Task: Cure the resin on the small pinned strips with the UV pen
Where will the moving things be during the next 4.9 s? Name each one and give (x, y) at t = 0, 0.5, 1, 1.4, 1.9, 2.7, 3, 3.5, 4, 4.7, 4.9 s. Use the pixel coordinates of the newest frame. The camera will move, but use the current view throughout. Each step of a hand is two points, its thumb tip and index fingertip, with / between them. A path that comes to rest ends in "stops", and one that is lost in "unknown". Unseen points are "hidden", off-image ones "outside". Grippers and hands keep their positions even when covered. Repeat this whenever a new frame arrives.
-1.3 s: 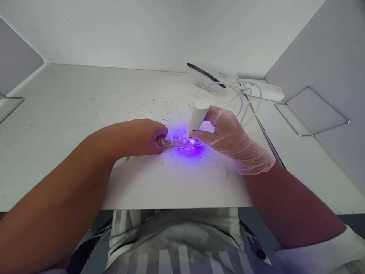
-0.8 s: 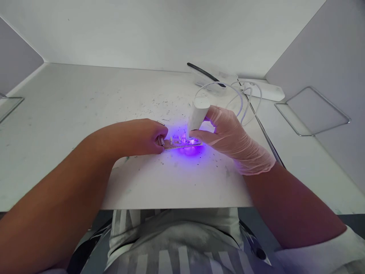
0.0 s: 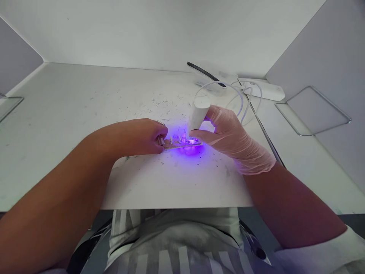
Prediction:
wooden strip with clear pinned pieces: (182, 144) (183, 144) (182, 144) (181, 143) (179, 142) (176, 142) stops
left hand: (160, 150)/(156, 149) (160, 151)/(157, 148) (159, 150)/(156, 149) (155, 149)/(152, 147) (154, 150)/(151, 147) (150, 149)/(148, 146) stops

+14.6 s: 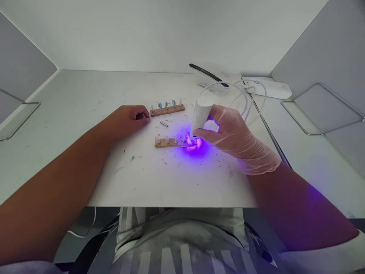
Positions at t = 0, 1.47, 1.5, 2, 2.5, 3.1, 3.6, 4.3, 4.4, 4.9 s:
left hand: (149, 122)/(147, 122) (144, 128)/(145, 129) (144, 129)/(145, 129) (142, 133)/(147, 131) (146, 144)/(153, 139) (157, 148)/(153, 144) stops

